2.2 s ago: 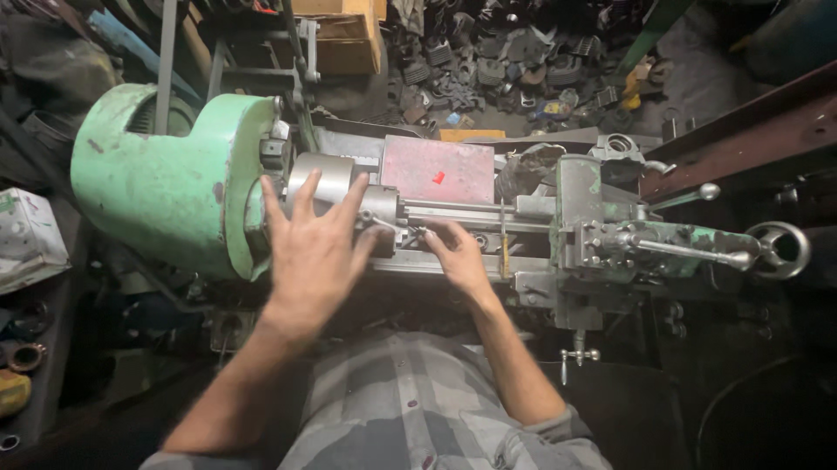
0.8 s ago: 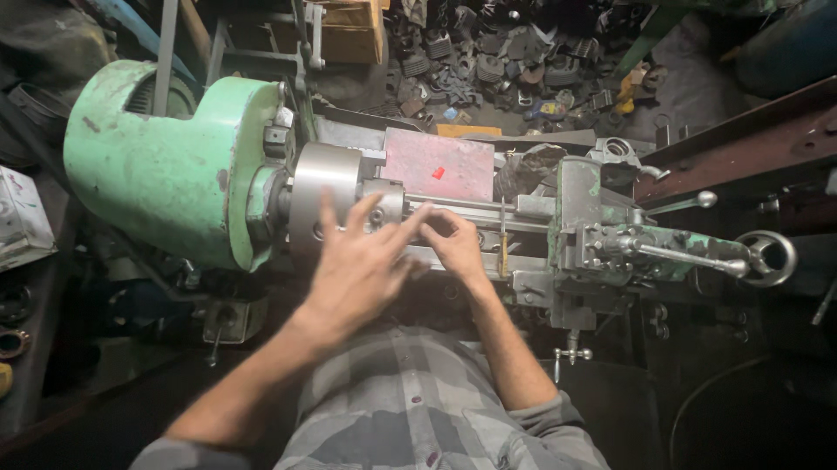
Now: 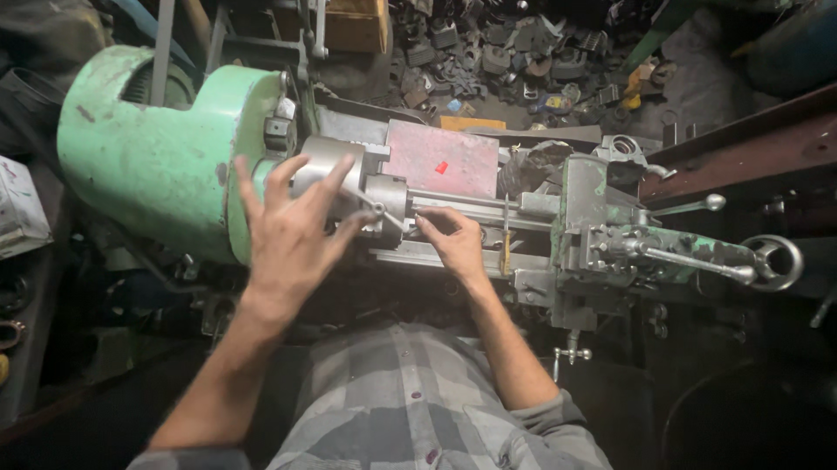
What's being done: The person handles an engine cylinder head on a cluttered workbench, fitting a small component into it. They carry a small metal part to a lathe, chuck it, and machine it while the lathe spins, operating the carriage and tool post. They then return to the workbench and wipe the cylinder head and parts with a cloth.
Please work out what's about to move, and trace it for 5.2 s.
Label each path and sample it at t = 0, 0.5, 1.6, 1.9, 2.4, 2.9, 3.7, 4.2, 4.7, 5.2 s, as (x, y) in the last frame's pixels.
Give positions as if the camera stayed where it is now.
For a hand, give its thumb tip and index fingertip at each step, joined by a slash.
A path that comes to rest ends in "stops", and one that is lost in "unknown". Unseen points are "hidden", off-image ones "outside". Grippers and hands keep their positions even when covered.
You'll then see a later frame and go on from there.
T-handle chuck key: (378, 209) hidden (367, 211) (359, 216) hidden hidden (416, 219) (404, 232) stops
small file with yellow handle: (506, 240) (506, 240) (506, 240) (506, 240) (506, 240) (506, 240) (506, 240) (506, 215) (504, 214) (467, 223)
lathe switch lever: (214, 339) (214, 339) (214, 339) (214, 339) (214, 339) (214, 339) (214, 339) (225, 307) stops
left hand: (369, 223)/(352, 159) (385, 250)/(419, 228) (421, 246)/(402, 233) (371, 255)/(371, 237) (390, 227)/(389, 212) (406, 255)/(395, 246) (309, 323)/(310, 331) (265, 311)/(214, 276) (265, 304)/(208, 285) (269, 303)/(210, 287)
right hand: (420, 222)/(420, 210) (421, 221)/(419, 212) (423, 218)/(422, 206) (383, 218)/(372, 199) (372, 276)/(358, 246) (369, 275)/(366, 257) (410, 224)/(418, 214) (492, 217)/(505, 206) (501, 218)/(508, 207) (465, 227)/(469, 218)

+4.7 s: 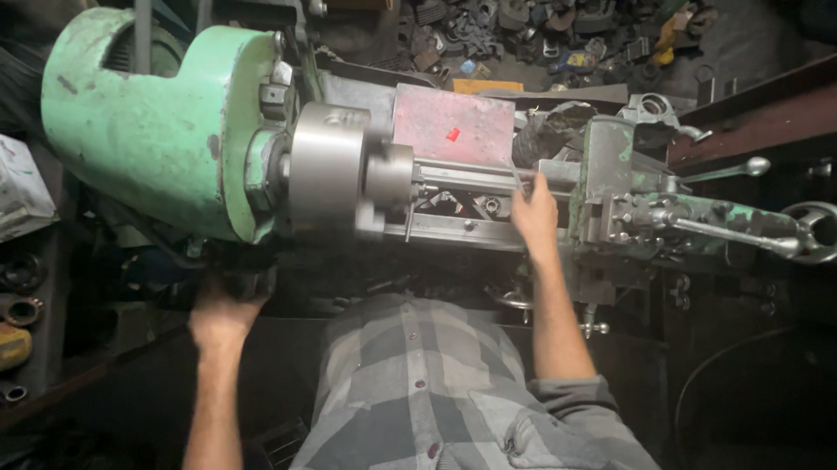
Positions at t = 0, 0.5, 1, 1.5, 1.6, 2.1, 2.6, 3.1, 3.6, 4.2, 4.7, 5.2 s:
small file with yellow handle: (519, 183) (479, 194) (468, 192) (460, 190) (460, 189) (458, 190) (460, 188) (462, 189) (462, 189) (507, 179) (512, 192) (518, 208)
right hand: (515, 187)/(524, 176) (477, 198)/(480, 189) (465, 197)/(469, 189) (461, 195)/(461, 187) (460, 195)/(461, 187) (457, 197)/(462, 189) (458, 197)/(463, 189) (459, 196)/(463, 188) (461, 197)/(463, 189) (502, 185)/(507, 177) (506, 197)/(520, 181) (467, 220)/(465, 214)

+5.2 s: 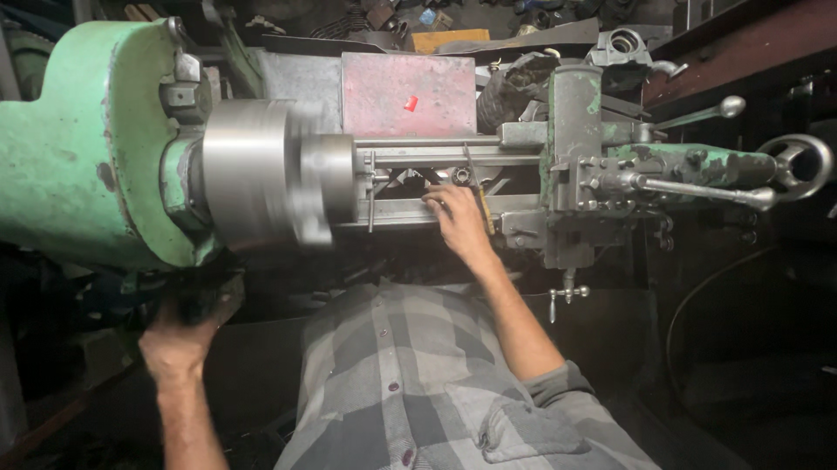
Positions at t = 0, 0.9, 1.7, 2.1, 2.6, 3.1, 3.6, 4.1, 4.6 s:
thin metal rod: (432, 198) (398, 176) (390, 176) (396, 177) (396, 177) (396, 177) (396, 177) (393, 177) (388, 178)
left hand: (226, 298)/(183, 283) (197, 287)/(175, 293) (195, 290)/(179, 296) (198, 290)/(175, 293) (196, 288)/(173, 289) (198, 287)/(169, 289) (197, 288)/(163, 286) (236, 296)/(189, 273) (236, 298)/(175, 282)
right hand: (429, 204)/(426, 197) (406, 179)/(405, 170) (403, 183)/(402, 171) (404, 194)/(403, 150) (402, 210)/(441, 139) (406, 214)/(449, 138) (392, 196)/(417, 141) (404, 180)/(397, 167) (402, 188)/(400, 167)

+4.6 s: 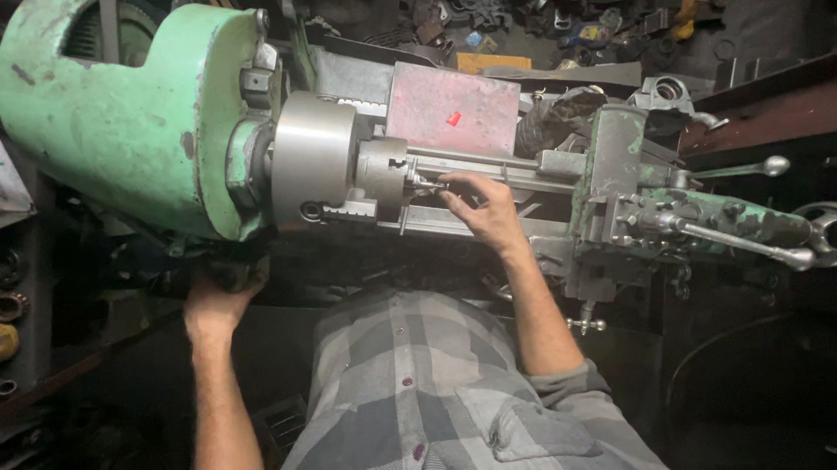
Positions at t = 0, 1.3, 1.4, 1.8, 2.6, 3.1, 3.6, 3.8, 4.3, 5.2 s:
small file with yellow handle: (505, 175) (505, 175) (505, 175) (505, 175) (505, 175) (505, 175) (505, 175) (505, 175) (487, 195) (467, 182)
thin metal rod: (434, 185) (440, 187) (442, 186) (437, 185) (439, 185) (493, 192) (449, 226) stops
left hand: (264, 278)/(209, 255) (263, 276)/(211, 254) (263, 276)/(209, 254) (268, 270)/(227, 258) (266, 272)/(218, 257) (265, 275)/(207, 254) (266, 272)/(211, 256) (264, 272)/(213, 256) (261, 269)/(207, 254) (263, 264)/(209, 247)
right hand: (445, 197)/(446, 177) (457, 183)/(466, 184) (458, 185)/(464, 184) (453, 186)/(461, 182) (460, 198)/(451, 191) (495, 199)/(506, 194) (456, 233)/(453, 222) (470, 222)/(476, 207) (488, 192)/(491, 177) (453, 193)/(453, 183)

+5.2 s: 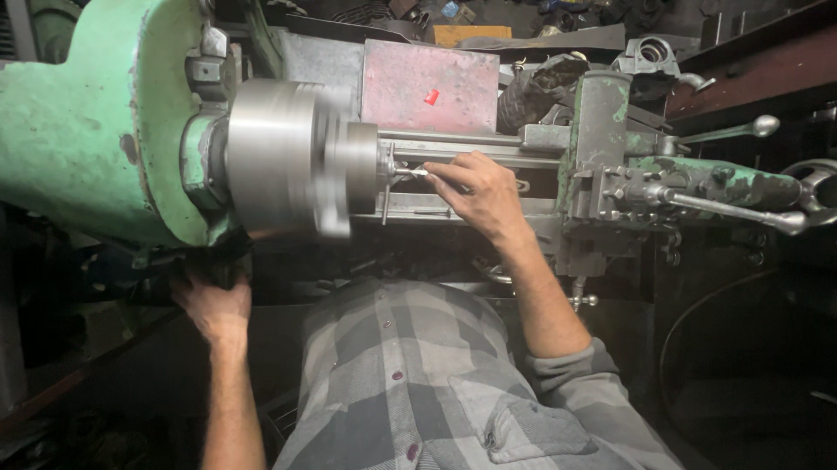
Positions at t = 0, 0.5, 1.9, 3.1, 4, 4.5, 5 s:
small file with yellow handle: (426, 174) (425, 173) (425, 174) (475, 174) (490, 199) stops
lathe switch lever: (213, 277) (213, 275) (214, 274) (198, 285) (208, 283) (204, 292) (189, 296)
left hand: (241, 266)/(182, 252) (242, 266)/(183, 253) (242, 263)/(182, 252) (244, 283)/(188, 256) (250, 278)/(194, 253) (249, 273)/(189, 263) (236, 272)/(185, 261)
right hand: (430, 179)/(430, 167) (429, 178)/(430, 168) (427, 178)/(429, 170) (473, 181)/(476, 164) (451, 200)/(456, 174) (401, 210)/(414, 163) (361, 294)/(355, 283)

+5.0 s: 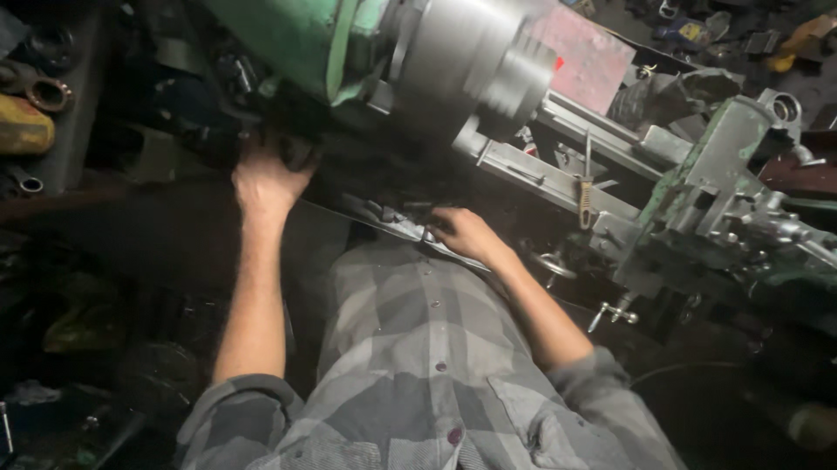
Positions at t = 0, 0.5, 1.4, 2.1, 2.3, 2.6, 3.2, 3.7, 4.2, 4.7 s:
gray sandpaper strip: hidden hidden (440, 210) (495, 219) (499, 231) (496, 238) (561, 148) (546, 129) stops
lathe switch lever: (275, 154) (262, 144) (275, 149) (306, 184) (306, 184) (306, 184) (286, 162) (273, 146) (284, 139) (288, 142)
left hand: (321, 153)/(277, 120) (313, 154)/(269, 119) (324, 146)/(282, 133) (423, 232)/(430, 215) (474, 264)/(486, 251) (485, 246)/(485, 234) (314, 159)/(308, 145) (292, 143)/(254, 122) (313, 136)/(263, 110) (309, 132)/(267, 105)
right hand: (430, 224)/(426, 212) (400, 177)/(390, 158) (449, 213)/(448, 208) (500, 228)/(497, 215) (500, 236)/(495, 226) (500, 247)/(507, 224) (571, 154)/(578, 128) (551, 127)/(555, 108) stops

